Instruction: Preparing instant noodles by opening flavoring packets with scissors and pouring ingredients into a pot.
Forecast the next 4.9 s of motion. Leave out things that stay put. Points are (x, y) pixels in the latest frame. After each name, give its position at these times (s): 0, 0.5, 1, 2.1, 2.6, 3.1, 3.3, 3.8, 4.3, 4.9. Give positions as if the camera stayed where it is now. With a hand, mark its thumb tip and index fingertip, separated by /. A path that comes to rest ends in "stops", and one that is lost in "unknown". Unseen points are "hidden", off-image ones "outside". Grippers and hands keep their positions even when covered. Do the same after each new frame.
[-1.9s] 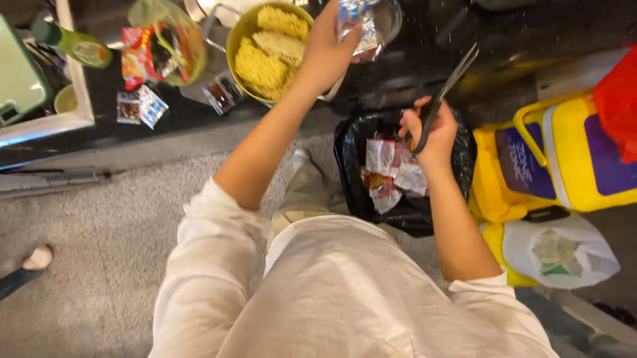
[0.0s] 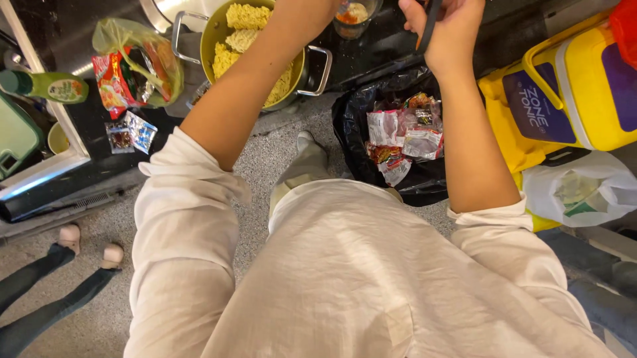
black-handled scissors: (429, 25) (396, 12) (454, 37) (422, 169) (193, 171) (161, 155) (169, 158) (193, 160) (373, 180) (431, 157)
silver and blue seasoning packet: (141, 132) (141, 132) (141, 132) (141, 132) (141, 132) (168, 164) (170, 163) (186, 180) (345, 174) (393, 179)
right hand: outside outside (431, 9)/(448, 2) (381, 179)/(396, 170) (189, 190)/(192, 173) (167, 170)/(166, 160) (169, 176)/(169, 165) (192, 185)/(194, 170) (356, 185)/(373, 178) (400, 190)/(414, 176)

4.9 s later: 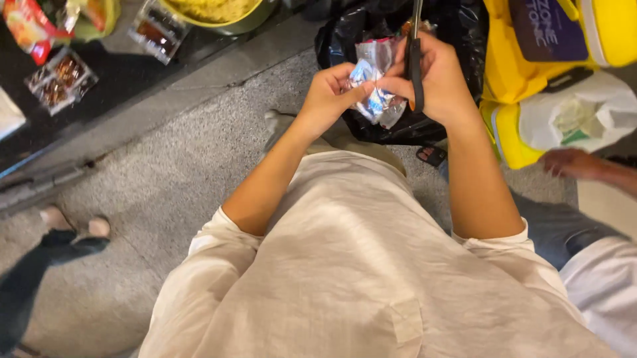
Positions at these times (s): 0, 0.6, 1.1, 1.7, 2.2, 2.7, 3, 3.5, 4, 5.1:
black-handled scissors: (415, 40) (429, 32) (429, 21) (496, 51) (469, 113) (478, 120) (480, 116) (478, 111) (473, 108) (460, 108)
silver and blue seasoning packet: (371, 89) (408, 81) (372, 66) (419, 68) (453, 74) (461, 84) (463, 85) (464, 79) (457, 80) (429, 89)
left hand: (369, 89)/(370, 75) (344, 73)/(330, 54) (384, 65)/(385, 57) (425, 58)/(428, 65) (468, 80)/(467, 69) (477, 88)/(474, 84) (481, 85)/(477, 90) (488, 79)/(483, 85) (479, 82)/(474, 88) (449, 85)/(444, 91)
right hand: (380, 94)/(396, 72) (404, 76)/(418, 54) (391, 60)/(414, 40) (453, 76)/(473, 64) (443, 139)/(452, 131) (456, 136)/(461, 140) (457, 132)/(463, 135) (454, 126)/(462, 130) (450, 121)/(456, 130) (438, 116)/(439, 122)

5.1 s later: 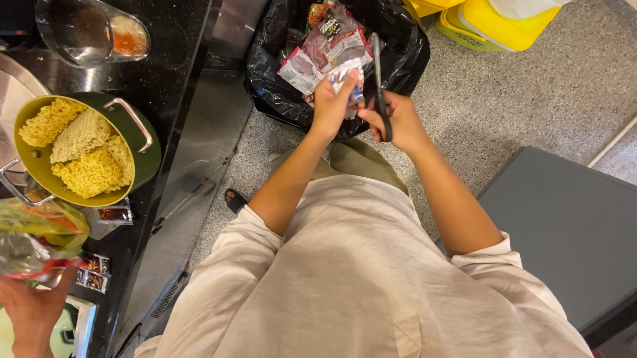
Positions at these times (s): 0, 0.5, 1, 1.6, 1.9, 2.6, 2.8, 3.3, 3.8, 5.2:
black-handled scissors: (379, 87) (364, 21) outside outside outside outside outside outside outside outside
silver and blue seasoning packet: (346, 79) (199, 25) (49, 34) outside outside outside outside (59, 2) outside outside
left hand: (354, 72)/(357, 77) (216, 40)/(209, 25) (51, 41)/(20, 13) (85, 22)/outside outside outside (74, 5)/outside (56, 15)/(54, 16) (60, 8)/(49, 7) (53, 15)/(35, 6)
right hand: (362, 112)/(370, 113) (332, 62)/(340, 49) (55, 4)/outside (76, 7)/outside (66, 13)/outside outside outside (87, 4)/outside outside outside

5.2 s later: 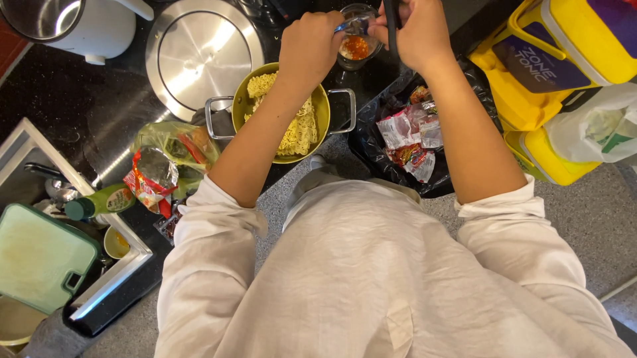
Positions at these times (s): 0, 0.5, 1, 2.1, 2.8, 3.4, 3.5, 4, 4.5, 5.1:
black-handled scissors: (391, 22) (450, 38) (541, 111) (351, 182) (195, 221) (157, 237) (158, 241) (182, 226) (191, 221) (238, 208)
silver and blue seasoning packet: (352, 24) (341, 34) (426, 131) hidden hidden hidden hidden hidden hidden hidden
clear sachet of brown oil: (164, 227) (164, 227) (164, 227) (164, 227) (189, 238) (183, 244) (188, 245) (202, 234) (210, 232) (237, 235)
clear sachet of chili sauce: (178, 212) (178, 212) (178, 212) (178, 212) (212, 212) (214, 191) stops
left hand: (343, 34)/(340, 25) (344, 39)/(337, 33) (429, 141)/(429, 136) (271, 228)/(266, 226) (178, 262)/(174, 257) (171, 264)/(170, 252) (172, 265)/(164, 254) (191, 239)/(188, 240) (207, 236)/(201, 235) (230, 241)/(227, 237)
right hand: (369, 32)/(383, 14) (415, 29)/(429, 15) (501, 125)/(513, 117) (335, 213)/(336, 194) (203, 241)/(200, 229) (168, 256)/(161, 244) (171, 260)/(159, 247) (189, 241)/(179, 230) (200, 242)/(197, 231) (239, 237)/(239, 221)

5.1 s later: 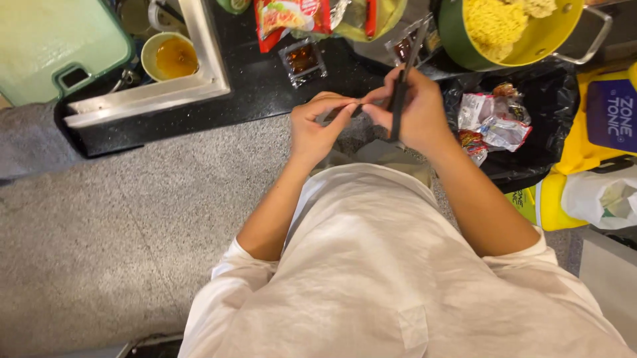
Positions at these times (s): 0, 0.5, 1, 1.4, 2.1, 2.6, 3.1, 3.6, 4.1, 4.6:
black-handled scissors: (405, 75) (416, 75) (500, 95) (615, 140) outside outside outside outside outside outside
clear sachet of brown oil: (344, 109) (351, 113) (422, 117) (537, 134) outside outside outside outside outside outside
left hand: (351, 109)/(353, 102) (363, 111)/(363, 106) (417, 117)/(418, 107) (515, 140)/(521, 119) outside outside outside outside outside outside
right hand: (367, 110)/(389, 91) (378, 112)/(400, 94) (443, 118)/(474, 106) (551, 143)/(589, 145) outside outside outside outside outside outside

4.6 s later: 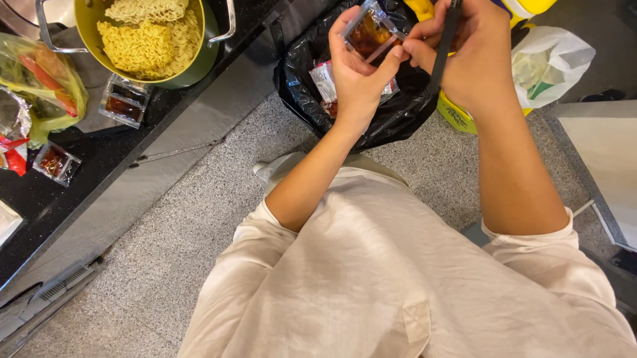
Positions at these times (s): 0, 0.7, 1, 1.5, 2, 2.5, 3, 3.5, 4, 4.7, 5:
black-handled scissors: (451, 22) (445, 60) (431, 76) (428, 74) (425, 75) (424, 77) (426, 77) (423, 73) (406, 64) (411, 61) (413, 64)
clear sachet of brown oil: (371, 33) (375, 35) (382, 38) (387, 43) (384, 44) (386, 47) (391, 49) (390, 52) (374, 50) (382, 51) (385, 56)
left hand: (397, 50)/(360, 13) (398, 51)/(365, 12) (404, 57)/(374, 16) (408, 62)/(379, 24) (406, 64)/(378, 28) (407, 67)/(381, 30) (410, 71)/(385, 33) (411, 71)/(385, 33) (399, 69)/(368, 32) (403, 72)/(375, 35) (405, 75)/(378, 38)
right hand: (411, 47)/(436, 28) (420, 104)/(436, 76) (416, 126)/(432, 100) (416, 129)/(434, 105) (417, 125)/(436, 111) (416, 128)/(434, 111) (419, 129)/(435, 110) (417, 124)/(444, 109) (404, 115)/(415, 95) (403, 111)/(416, 97) (405, 112)/(431, 105)

